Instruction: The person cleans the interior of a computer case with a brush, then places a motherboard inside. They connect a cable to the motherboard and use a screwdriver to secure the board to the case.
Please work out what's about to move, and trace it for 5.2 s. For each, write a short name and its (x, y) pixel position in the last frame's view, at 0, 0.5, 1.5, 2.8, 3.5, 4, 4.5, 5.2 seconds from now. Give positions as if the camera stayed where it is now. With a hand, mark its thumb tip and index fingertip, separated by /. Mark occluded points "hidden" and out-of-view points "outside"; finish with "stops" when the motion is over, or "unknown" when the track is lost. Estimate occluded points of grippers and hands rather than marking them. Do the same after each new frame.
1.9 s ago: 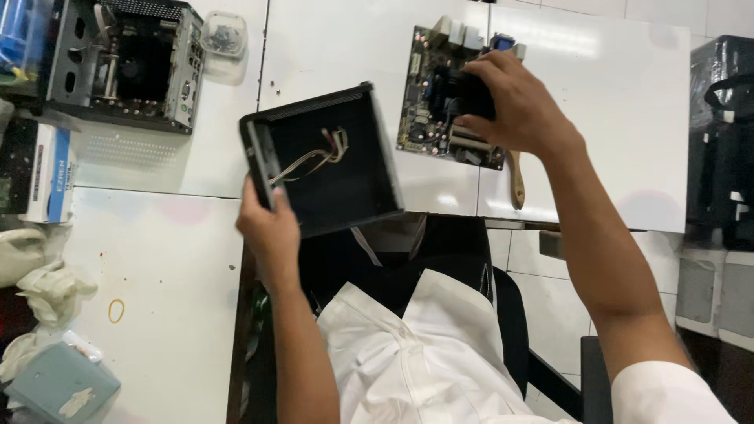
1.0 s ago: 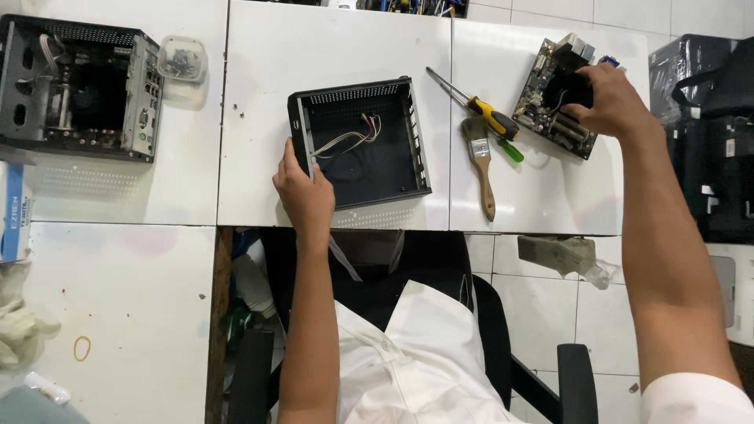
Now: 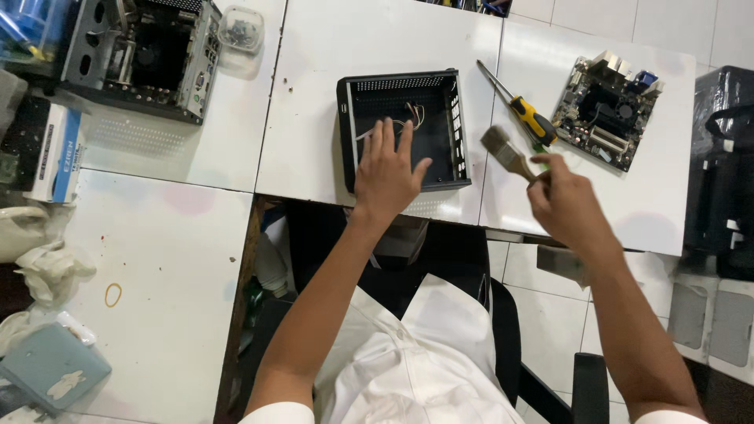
wooden-handled paintbrush: (517, 163) (406, 109) (396, 121) (460, 154) (413, 153) (452, 124) (405, 125) (399, 148)
thin wire bundle with connectors: (408, 119) (395, 125) hidden (403, 103) stops
left hand: (429, 162)/(410, 126) (443, 174)/(410, 132) (440, 194)/(418, 145) (417, 132)/(406, 105) (371, 109)/(355, 70) (368, 108)/(356, 70) (360, 100)/(355, 67) (360, 100)/(355, 68)
right hand: (536, 192)/(531, 166) (420, 117)/(421, 101) (385, 119)/(383, 120) (456, 132)/(479, 159) (403, 146)/(406, 157) (446, 128)/(445, 127) (401, 120)/(399, 128) (394, 133)/(392, 150)

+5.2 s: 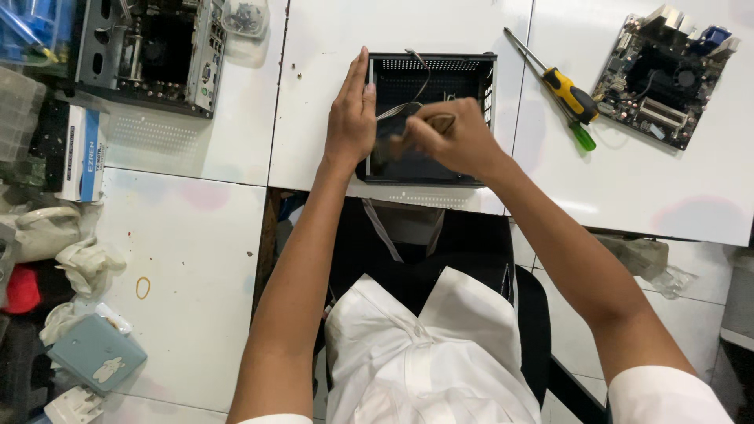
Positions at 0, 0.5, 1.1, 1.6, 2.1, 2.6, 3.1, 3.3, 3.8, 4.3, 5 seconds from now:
wooden-handled paintbrush: (412, 137) (441, 79) (483, 91) (466, 124) (473, 128) (482, 73) (433, 158) (431, 100) (433, 92) (433, 104) (414, 145)
left hand: (370, 84)/(364, 48) (376, 87)/(364, 48) (377, 105)/(375, 48) (379, 105)/(372, 47) (379, 105)/(372, 47) (378, 104)/(370, 47) (378, 103)/(369, 48) (378, 103)/(370, 48) (385, 89)/(368, 49) (380, 83)/(369, 47) (371, 82)/(365, 46)
right hand: (406, 120)/(405, 138) (432, 66)/(428, 78) (478, 86)/(501, 105) (451, 116)/(473, 137) (460, 107)/(482, 128) (475, 62)/(474, 70) (432, 159)/(436, 162) (427, 108)/(422, 99) (427, 80)/(420, 97) (426, 93)/(421, 107) (405, 135)/(408, 152)

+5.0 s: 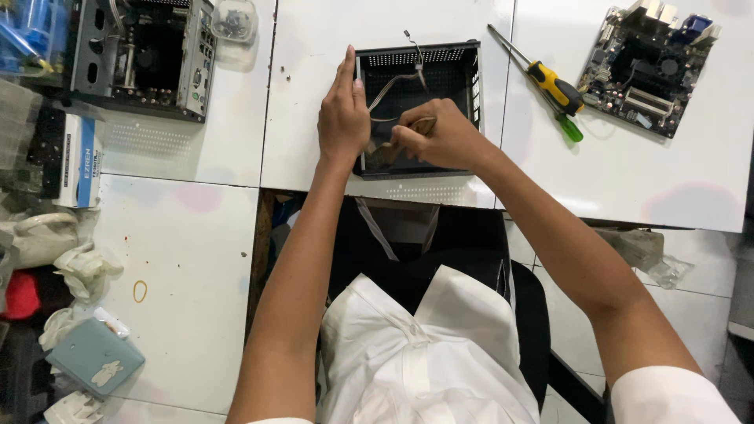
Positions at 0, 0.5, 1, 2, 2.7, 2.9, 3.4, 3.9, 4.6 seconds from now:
wooden-handled paintbrush: (399, 141) (415, 75) (418, 85) (455, 109) (410, 121) (459, 124) (409, 120) (429, 124) (459, 121)
left hand: (357, 82)/(349, 47) (358, 82)/(349, 47) (367, 85)/(349, 48) (365, 101)/(352, 50) stops
right hand: (390, 131)/(394, 149) (403, 64)/(399, 74) (406, 83)/(404, 84) (449, 107)/(474, 123) (397, 108)/(398, 127) (440, 98)/(466, 115) (402, 98)/(409, 124) (411, 103)/(431, 122) (442, 98)/(462, 107)

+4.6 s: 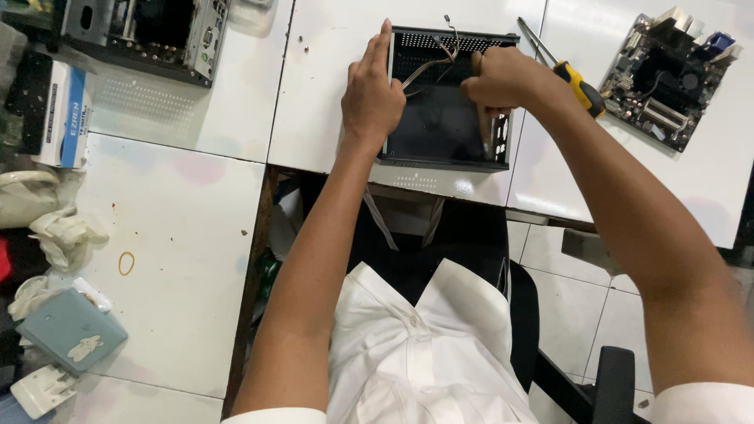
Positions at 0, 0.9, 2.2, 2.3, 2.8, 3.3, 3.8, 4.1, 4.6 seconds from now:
wooden-handled paintbrush: (483, 112) (507, 31) (455, 121) (434, 102) (449, 52) (446, 46) (498, 52) (478, 58) (472, 42)
left hand: (390, 80)/(386, 23) (393, 80)/(386, 23) (386, 82)/(381, 18) (387, 81)/(382, 18) (390, 58)/(381, 17) stops
right hand: (468, 86)/(488, 98) (497, 7)/(528, 46) (453, 99)/(453, 123) (424, 89)/(421, 107) (444, 38)/(433, 47) (440, 42)/(442, 34) (488, 41)/(510, 66) (476, 46)/(498, 71) (466, 37)/(493, 60)

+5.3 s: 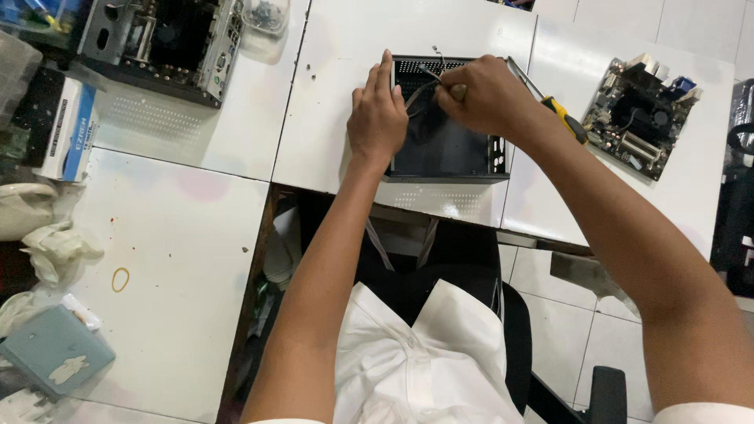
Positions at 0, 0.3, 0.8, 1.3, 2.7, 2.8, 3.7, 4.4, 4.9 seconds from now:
wooden-handled paintbrush: (456, 92) (453, 133) (568, 74) (514, 123) (517, 122) (518, 120) (559, 116) (508, 112) (505, 138)
thin wire bundle with connectors: (426, 85) (426, 85) (426, 85) hidden (437, 87) (438, 88) (427, 101) (435, 96) (443, 94)
left hand: (397, 87)/(387, 53) (395, 87)/(386, 51) (397, 89)/(386, 53) (448, 98)/(436, 36) (442, 84)/(434, 56) (443, 84)/(437, 61) (426, 83)/(422, 49) (440, 99)/(416, 47) (450, 98)/(446, 79)
right hand: (442, 91)/(467, 103) (436, 117)/(448, 136) (568, 88)/(571, 83) (508, 171)/(504, 139) (509, 169)/(506, 140) (509, 169)/(508, 139) (532, 131)/(527, 135) (448, 90)/(451, 91) (458, 89)/(450, 88)

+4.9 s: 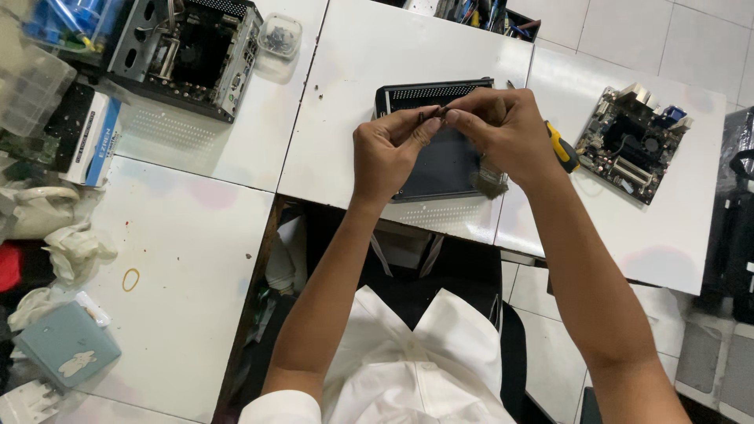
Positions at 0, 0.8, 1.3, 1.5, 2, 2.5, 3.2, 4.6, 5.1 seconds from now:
wooden-handled paintbrush: (494, 159) (489, 172) (481, 158) (480, 158) (478, 156) (481, 148) (489, 155) (458, 155) (466, 156)
left hand: (442, 122)/(439, 104) (441, 129)/(443, 113) (435, 121)/(438, 108) (439, 123)/(439, 107) (439, 114)/(434, 103) (443, 115)/(427, 96) (432, 116)/(422, 88) (425, 111)/(414, 76) (425, 107)/(416, 77)
right hand: (450, 113)/(443, 111) (444, 126)/(440, 124) (439, 114)/(442, 115) (436, 117)/(439, 111) (444, 111)/(442, 101) (443, 99)/(449, 99) (456, 100)/(461, 93) (432, 102)/(435, 103) (433, 96)/(437, 102)

